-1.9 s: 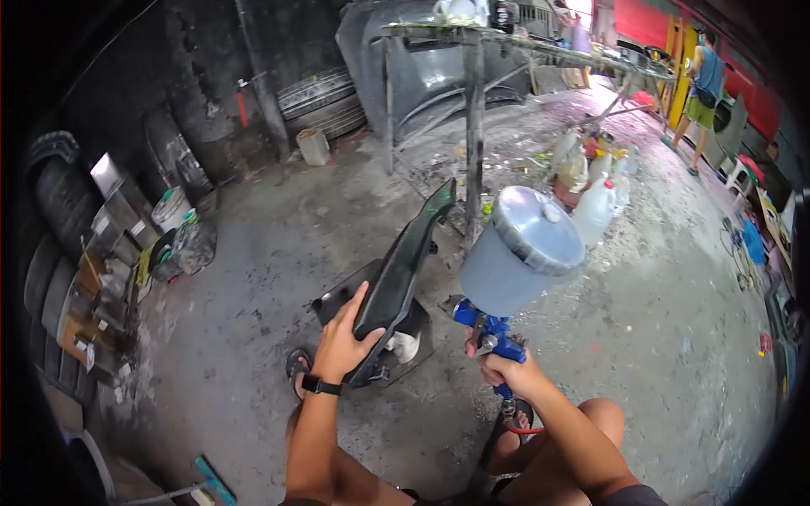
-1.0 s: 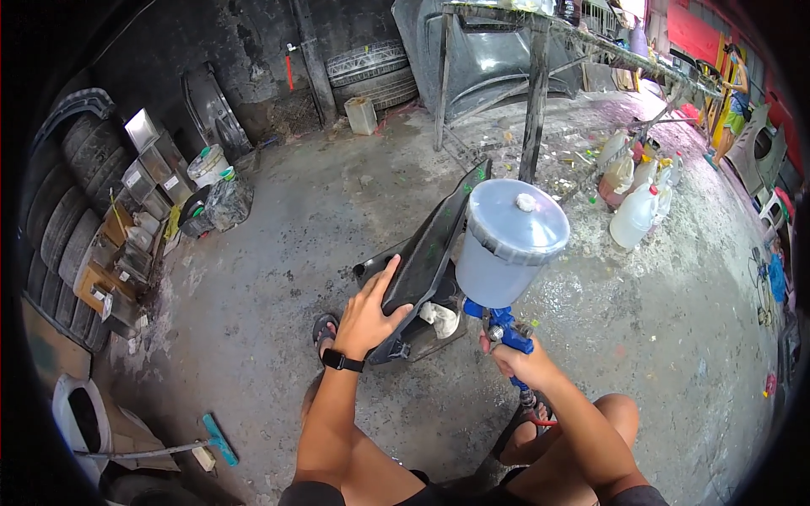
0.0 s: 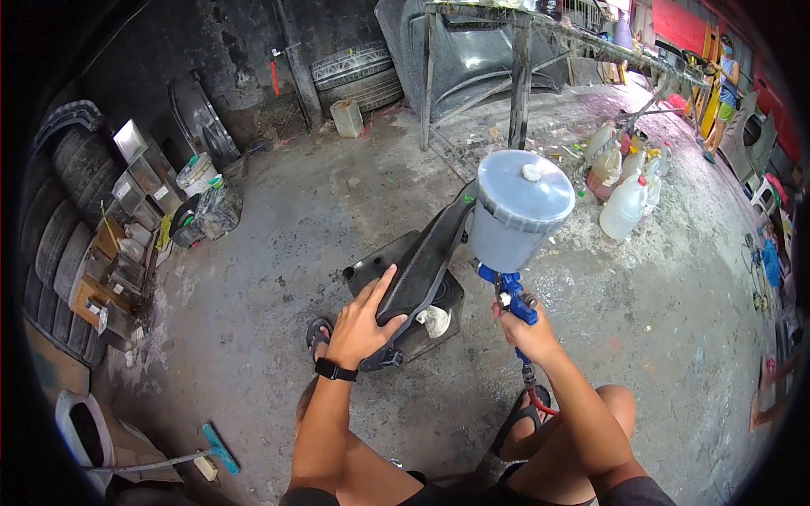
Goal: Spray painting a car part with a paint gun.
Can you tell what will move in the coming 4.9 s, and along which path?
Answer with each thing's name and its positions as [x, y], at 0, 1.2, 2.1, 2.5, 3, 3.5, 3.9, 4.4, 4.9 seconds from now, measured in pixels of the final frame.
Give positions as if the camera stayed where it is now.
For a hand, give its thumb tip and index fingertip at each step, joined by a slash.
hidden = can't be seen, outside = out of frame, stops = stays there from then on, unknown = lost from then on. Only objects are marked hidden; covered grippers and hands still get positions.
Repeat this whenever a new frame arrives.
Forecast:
blue paint spray gun with cup: [509, 258] [478, 291] [591, 238] [585, 242] [618, 236] [615, 237] [541, 281] [467, 325] [454, 322]
black car fender panel: [420, 273] [411, 277] [400, 258] [396, 254] [414, 239] [413, 253] [403, 253] [394, 273] [388, 281]
left hand: [402, 319]/[392, 266] [399, 313]/[387, 261] [399, 291]/[376, 258] [356, 273]/[370, 265] [373, 264]/[397, 261] [404, 268]/[394, 250] [402, 244]/[373, 222] [394, 246]/[364, 230] [391, 247]/[361, 228]
right hand: [498, 316]/[500, 309] [483, 345]/[482, 337] [555, 297]/[552, 287] [546, 304]/[541, 289] [571, 297]/[570, 293] [577, 308]/[571, 274] [530, 353]/[512, 334] [491, 383]/[473, 369] [480, 376]/[470, 358]

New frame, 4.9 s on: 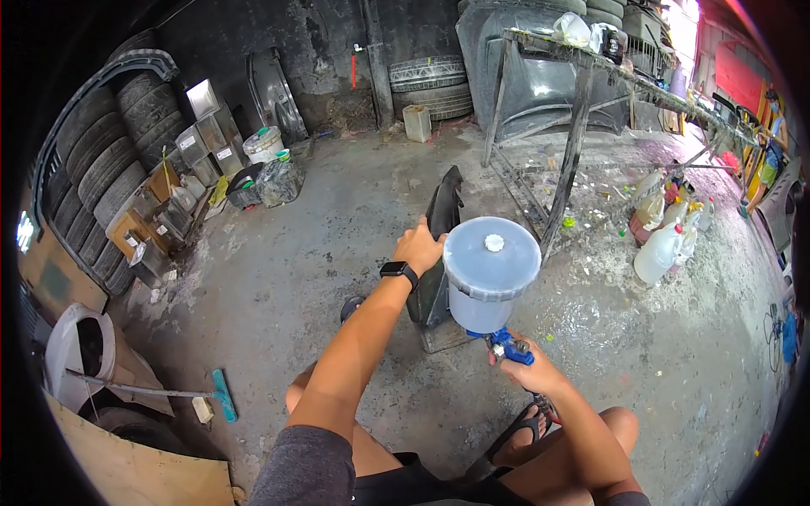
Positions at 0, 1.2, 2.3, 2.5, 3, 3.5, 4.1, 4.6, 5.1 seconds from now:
blue paint spray gun with cup: [486, 311] [498, 288] [509, 270] [500, 275] [486, 283] [467, 297] [453, 315] [442, 319] [478, 292]
black car fender panel: [435, 268] [442, 271] [447, 282] [445, 282] [438, 286] [423, 301] [446, 213] [435, 216] [429, 272]
left hand: [445, 238]/[421, 218] [450, 250]/[427, 227] [456, 266]/[436, 240] [453, 265]/[433, 239] [450, 265]/[432, 239] [435, 268]/[427, 251] [428, 259]/[426, 249] [429, 258]/[423, 232] [433, 253]/[419, 229]
right hand: [497, 364]/[492, 348] [501, 344]/[500, 329] [513, 327]/[516, 323] [508, 331]/[511, 326] [499, 342]/[496, 326] [489, 354]/[490, 332] [482, 367]/[482, 344] [479, 372]/[476, 351] [498, 347]/[501, 340]

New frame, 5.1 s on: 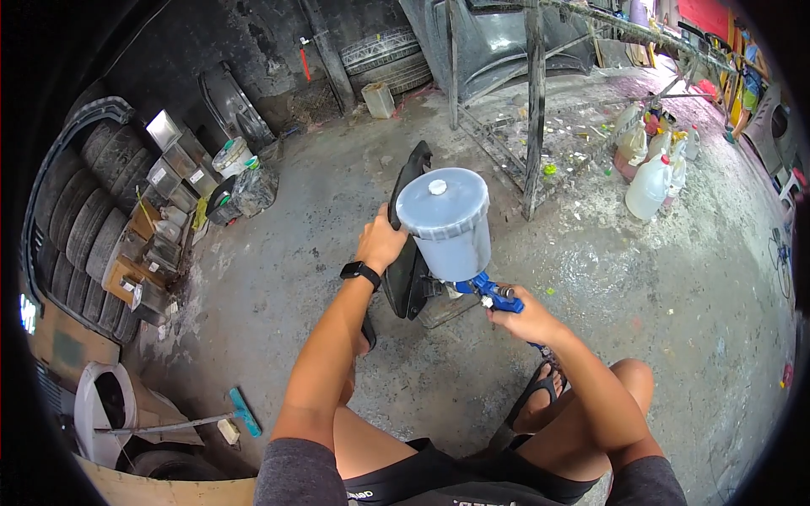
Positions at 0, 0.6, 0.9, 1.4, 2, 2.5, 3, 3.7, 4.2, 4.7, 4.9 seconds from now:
blue paint spray gun with cup: [457, 259] [448, 267] [445, 270] [442, 264] [483, 209] [493, 210] [470, 226] [460, 226] [443, 239] [440, 249] [426, 254]
black car fender panel: [405, 248] [400, 264] [398, 265] [401, 275] [426, 246] [432, 250] [423, 258] [419, 262] [412, 275] [412, 288] [397, 292]
left hand: [404, 228]/[387, 206] [398, 228]/[384, 202] [397, 227]/[383, 203] [404, 232]/[394, 209] [428, 228]/[403, 211] [433, 234]/[411, 215] [430, 232]/[407, 212] [426, 234]/[403, 213] [430, 237]/[416, 219] [431, 244]/[422, 217] [391, 246]/[381, 219]
right hand: [489, 314]/[491, 305] [489, 314]/[488, 294] [486, 324]/[481, 307] [483, 319]/[480, 296] [496, 271]/[505, 249] [511, 279]/[502, 254] [495, 286]/[499, 257] [501, 279]/[502, 261] [493, 290]/[493, 274] [495, 303]/[493, 286] [482, 308]/[478, 287]

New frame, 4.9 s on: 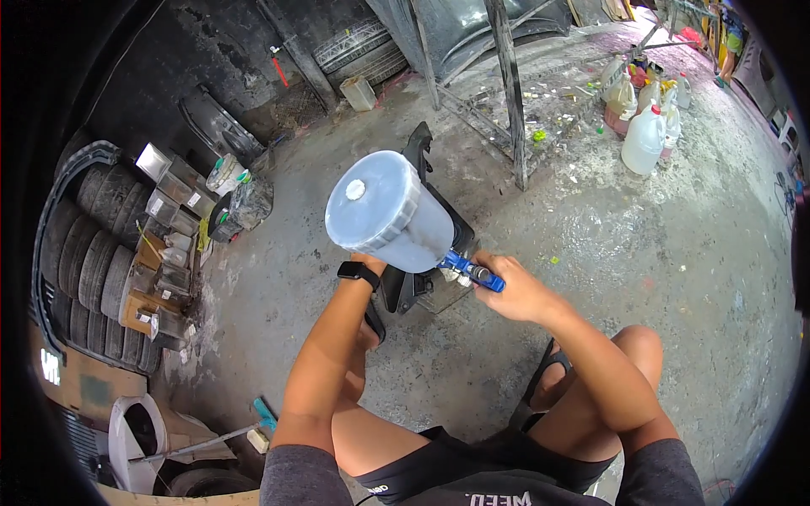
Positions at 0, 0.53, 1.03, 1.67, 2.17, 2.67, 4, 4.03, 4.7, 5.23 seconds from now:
blue paint spray gun with cup: [414, 240] [409, 254] [409, 267] [402, 276] [417, 245] [434, 217] [417, 245] [411, 248] [416, 255] [573, 146]
black car fender panel: [400, 281] [411, 163] [413, 173] [405, 180] [397, 282] [409, 261] [393, 279] [389, 283] [394, 154] [381, 210]
left hand: [387, 236]/[374, 210] [385, 226]/[387, 205] [401, 219]/[392, 199] [403, 214]/[397, 210] [401, 223]/[398, 202] [416, 218]/[404, 207] [400, 218]/[398, 201] [393, 215]/[394, 200] [389, 213]/[376, 191] [369, 206]/[367, 201]
right hand: [477, 288]/[472, 267] [480, 299]/[471, 281] [476, 310]/[468, 285] [472, 323]/[467, 308] [475, 301]/[467, 275] [482, 278]/[480, 259] [488, 293]/[487, 278] [485, 293]/[485, 277] [479, 311]/[470, 284] [571, 223]/[570, 196]

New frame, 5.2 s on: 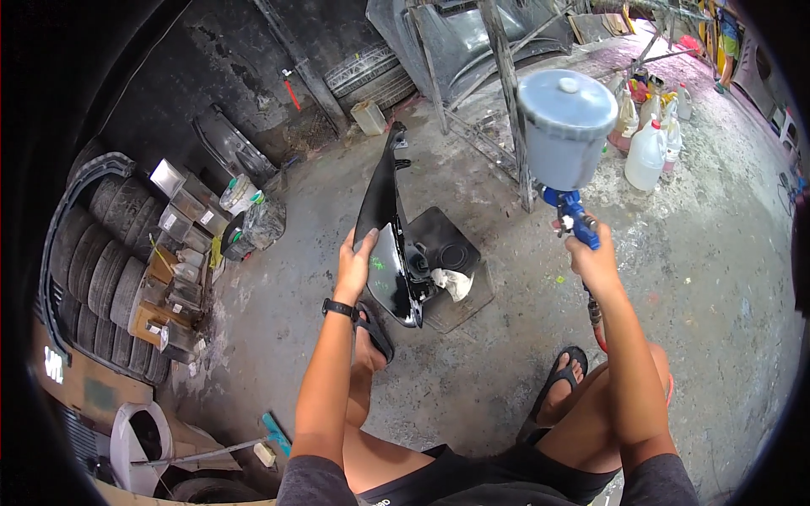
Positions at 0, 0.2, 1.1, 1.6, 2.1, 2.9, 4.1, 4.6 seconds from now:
blue paint spray gun with cup: [567, 167] [589, 163] [547, 206] [547, 212] [483, 275] [459, 265] [452, 251] [448, 258]
black car fender panel: [386, 234] [387, 233] [390, 246] [400, 239] [395, 225] [386, 188] [387, 201] [387, 246]
left hand: [375, 230]/[373, 225] [373, 237]/[373, 230] [349, 256]/[367, 248] [368, 246]/[375, 234] [397, 227]/[375, 199] [400, 209]/[370, 179] [395, 209]/[369, 179] [392, 214]/[370, 180]
right hand: [567, 241]/[566, 216] [583, 236]/[578, 215] [563, 278]/[549, 259] [563, 282]/[550, 262] [525, 324]/[512, 294] [490, 320]/[482, 295] [486, 307]/[486, 282] [481, 314]/[481, 285]

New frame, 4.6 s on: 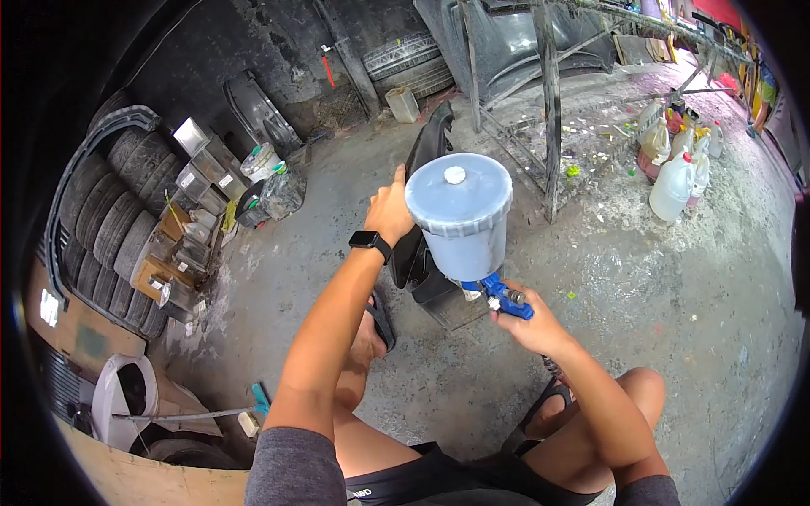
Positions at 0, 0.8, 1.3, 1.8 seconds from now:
blue paint spray gun with cup: [470, 256] [470, 248] [605, 182] [574, 177]
black car fender panel: [410, 234] [411, 236] [419, 215] [412, 243]
left hand: [420, 203]/[402, 166] [419, 203]/[399, 168] [414, 212]/[395, 197] [400, 279]/[382, 246]
right hand: [494, 317]/[498, 288] [498, 309]/[498, 283] [588, 252]/[599, 228] [584, 247]/[591, 217]

